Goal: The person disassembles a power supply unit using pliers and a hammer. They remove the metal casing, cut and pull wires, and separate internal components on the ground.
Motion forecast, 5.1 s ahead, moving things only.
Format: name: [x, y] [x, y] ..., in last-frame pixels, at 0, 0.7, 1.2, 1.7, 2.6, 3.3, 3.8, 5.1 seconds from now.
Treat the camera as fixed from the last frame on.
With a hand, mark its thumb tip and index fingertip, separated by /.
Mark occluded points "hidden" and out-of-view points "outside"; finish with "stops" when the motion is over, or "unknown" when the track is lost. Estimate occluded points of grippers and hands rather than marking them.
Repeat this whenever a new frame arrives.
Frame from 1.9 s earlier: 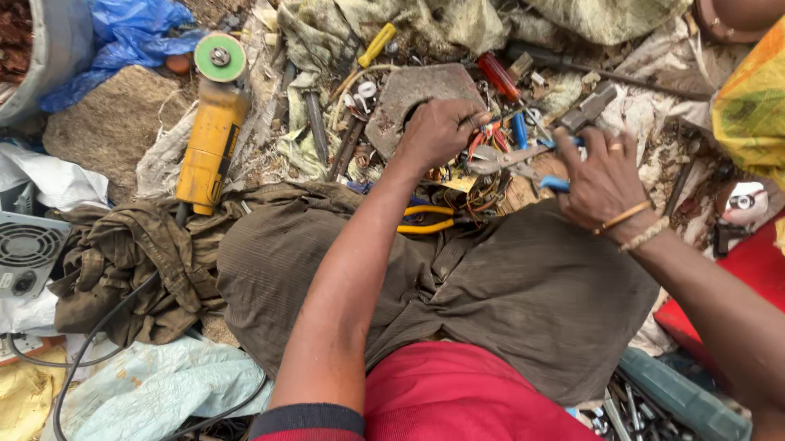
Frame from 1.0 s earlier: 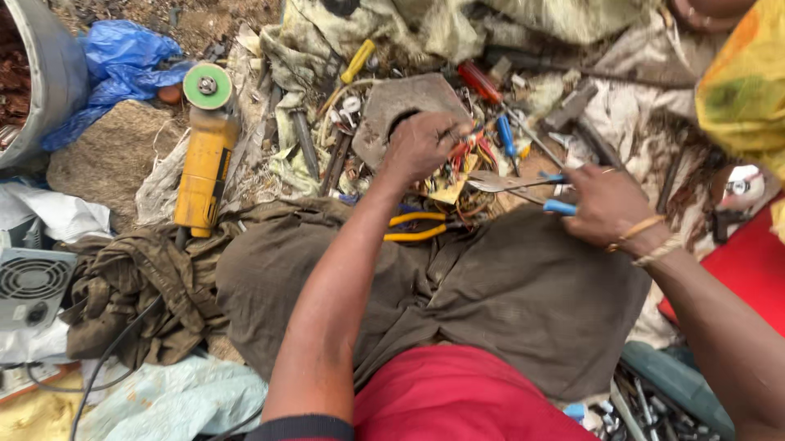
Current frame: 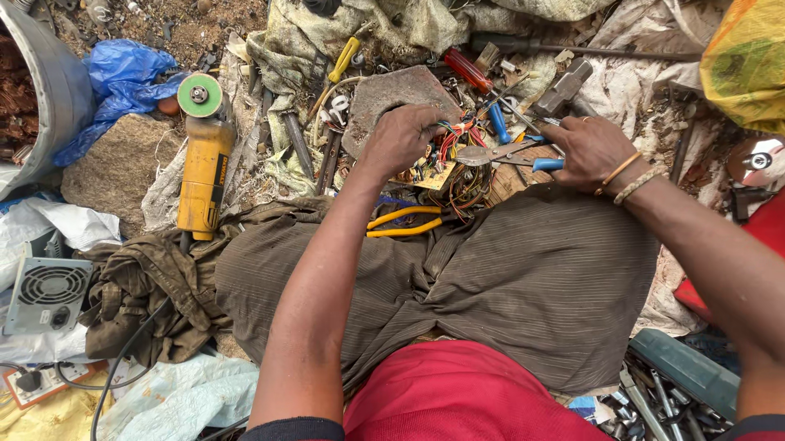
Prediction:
blue-handled metal snips: [510, 154] [509, 155] [508, 149] [514, 160] [523, 184] [590, 219] [549, 182] [506, 159]
left hand: [443, 129]/[443, 122] [442, 129]/[447, 118] [440, 118]/[450, 108] [446, 121]/[451, 114] [437, 132]/[451, 121] [470, 153]/[452, 115] [450, 138]/[450, 118] [452, 143]/[448, 134]
right hand: [543, 169]/[540, 126] [531, 174]/[533, 122] [535, 159]/[533, 129] [554, 180]/[542, 128] [527, 203]/[545, 214] [579, 273]/[561, 228] [598, 223]/[600, 168] [558, 177]/[558, 135]

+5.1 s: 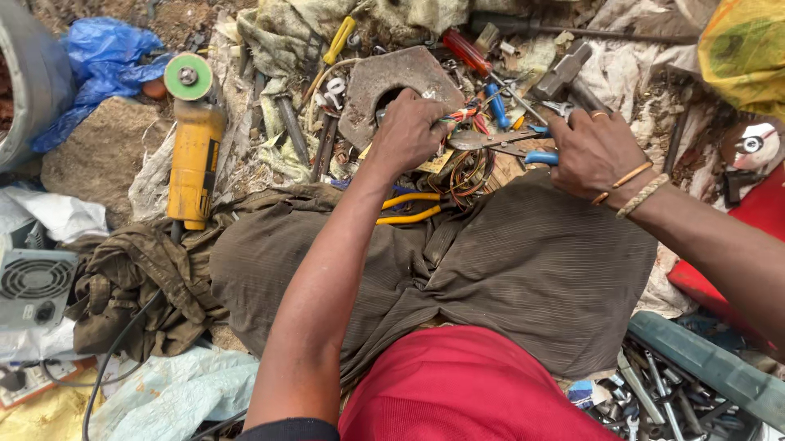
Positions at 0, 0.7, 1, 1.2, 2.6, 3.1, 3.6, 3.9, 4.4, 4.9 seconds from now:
blue-handled metal snips: [505, 143] [505, 177] [563, 184] [624, 182] [640, 168] [621, 192] [631, 172] [633, 168] [603, 170] [551, 191]
circuit board with coloured wires: [423, 143] [426, 142] [424, 145] [421, 144] [421, 144] [421, 144] [421, 144] [419, 136] [430, 124] [404, 115]
left hand: [452, 127]/[447, 117] [438, 117]/[449, 107] [440, 134]/[449, 108] [400, 119]/[402, 94] unknown
right hand: [557, 161]/[557, 118] [515, 197]/[525, 212] [563, 223]/[544, 216] [601, 217]/[567, 195] [622, 195]/[585, 179] [627, 204]/[606, 194] [618, 202]/[573, 178] [622, 209]/[571, 180] [601, 225]/[557, 183] [537, 241]/[528, 192]

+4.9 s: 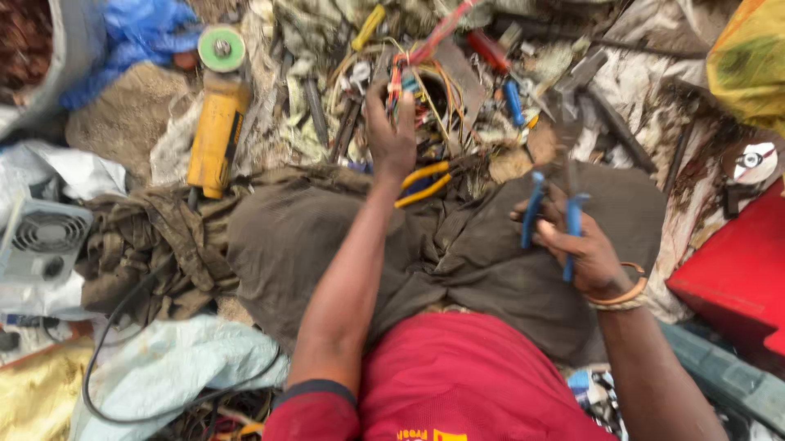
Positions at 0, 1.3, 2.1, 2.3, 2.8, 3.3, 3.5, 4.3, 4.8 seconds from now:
blue-handled metal snips: [561, 184] [506, 195] [516, 183] [513, 181] [528, 171] [522, 176] [518, 177] [500, 210] [498, 208]
circuit board with coloured wires: [423, 104] [443, 111] [450, 111] [450, 110] [453, 113] [451, 110] [448, 110] [447, 109] [456, 124]
left hand: [407, 97]/[386, 82] [445, 94]/[439, 70] [444, 94]/[441, 73] [444, 94]/[439, 74] [453, 95]/[449, 80] [445, 97]/[440, 78] [443, 96]/[440, 81] [471, 129]/[455, 79] [471, 116]/[474, 98]
right hand: [545, 230]/[538, 186] [518, 217]/[507, 212] [521, 196]/[520, 211] [518, 192]/[520, 221] [528, 196]/[536, 212] [526, 206]/[532, 234] [517, 211]/[523, 234] [486, 251]/[496, 248] [505, 241]/[485, 239]

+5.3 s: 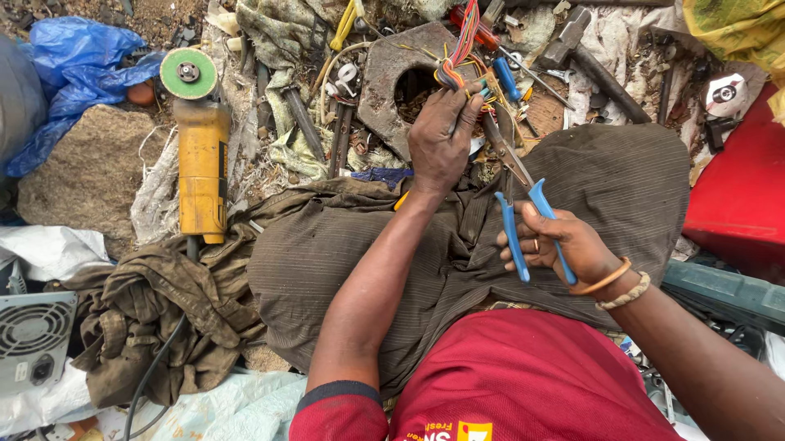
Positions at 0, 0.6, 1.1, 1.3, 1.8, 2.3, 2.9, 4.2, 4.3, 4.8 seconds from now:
blue-handled metal snips: [515, 180] [512, 171] [503, 150] [514, 173] [525, 196] [509, 185] [521, 190] [522, 193] [532, 189] [579, 118]
circuit board with coloured wires: [472, 114] [474, 115] [475, 100] [479, 108] [478, 120] [473, 122] [476, 126] [478, 130] [480, 134] [487, 135]
left hand: [479, 101]/[475, 82] [478, 100]/[476, 83] [454, 91]/[452, 69] [481, 121]/[477, 76] [484, 108]/[462, 82] [470, 111]/[465, 90] [477, 119]/[474, 98] [485, 122]/[472, 100] [479, 113]/[470, 99] [476, 106]/[472, 93]
right hand: [533, 204]/[507, 217] [506, 196]/[504, 214] [504, 180]/[527, 169] [513, 209]/[517, 209] [529, 236]/[519, 234] [529, 209]/[497, 225] [541, 207]/[513, 233] [526, 234]/[524, 240] [538, 229]/[526, 232] [625, 147]/[647, 92]

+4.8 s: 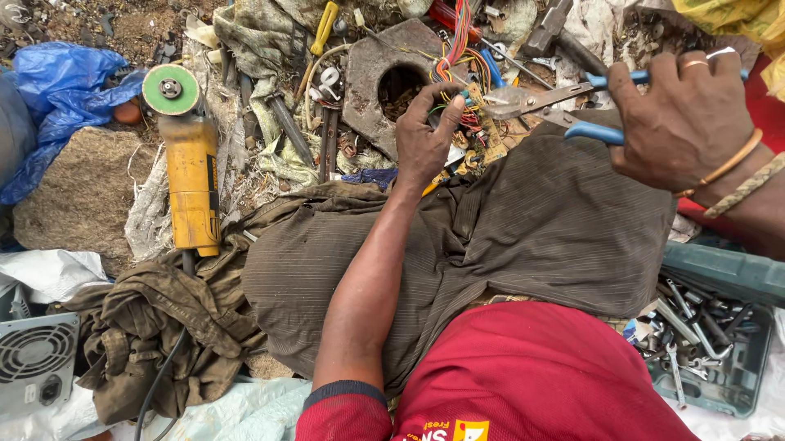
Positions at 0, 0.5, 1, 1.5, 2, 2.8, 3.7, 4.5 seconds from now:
blue-handled metal snips: [564, 105] [558, 102] [560, 94] [562, 135] [522, 137] [514, 137] [504, 116] [487, 199]
circuit board with coloured wires: [473, 129] [470, 130] [474, 131] [474, 147] [442, 133] [431, 136] [413, 142] [424, 131]
left hand: [460, 101]/[456, 88] [466, 102]/[460, 89] [468, 104]/[465, 96] [482, 117]/[479, 109] [443, 106]/[442, 98] [449, 107]/[445, 83] [429, 102]/[429, 81] [436, 99]/[429, 81]
right hand: [613, 132]/[631, 75] [614, 105]/[616, 56] [624, 90]/[611, 50] [604, 164]/[604, 131] [561, 163]/[571, 127] [559, 167]/[561, 116] [556, 137]/[544, 103] [500, 230]/[469, 233]

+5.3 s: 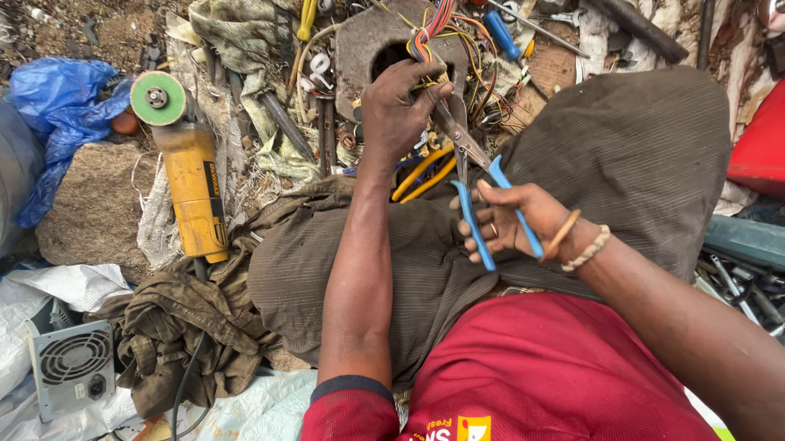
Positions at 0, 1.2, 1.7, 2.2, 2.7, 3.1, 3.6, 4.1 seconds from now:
blue-handled metal snips: [472, 167] [480, 166] [490, 166] [501, 148] [500, 129] [495, 126] [499, 108] [546, 129]
circuit board with coloured wires: [423, 123] [424, 122] [422, 128] [416, 125] [410, 125] [406, 128] [416, 125] [453, 109]
left hand: [451, 88]/[439, 67] [449, 83]/[439, 66] [449, 91]/[437, 73] [445, 81]/[434, 71] [456, 78]/[439, 59] [460, 83]/[444, 67] [444, 77]/[432, 61] [472, 107]/[446, 45]
right hand: [481, 184]/[453, 207] [500, 179]/[468, 208] [498, 183]/[487, 208] [539, 185]/[553, 132] [534, 169]/[544, 109] [544, 157]/[544, 117] [556, 118]/[550, 77] [560, 169]/[589, 122]

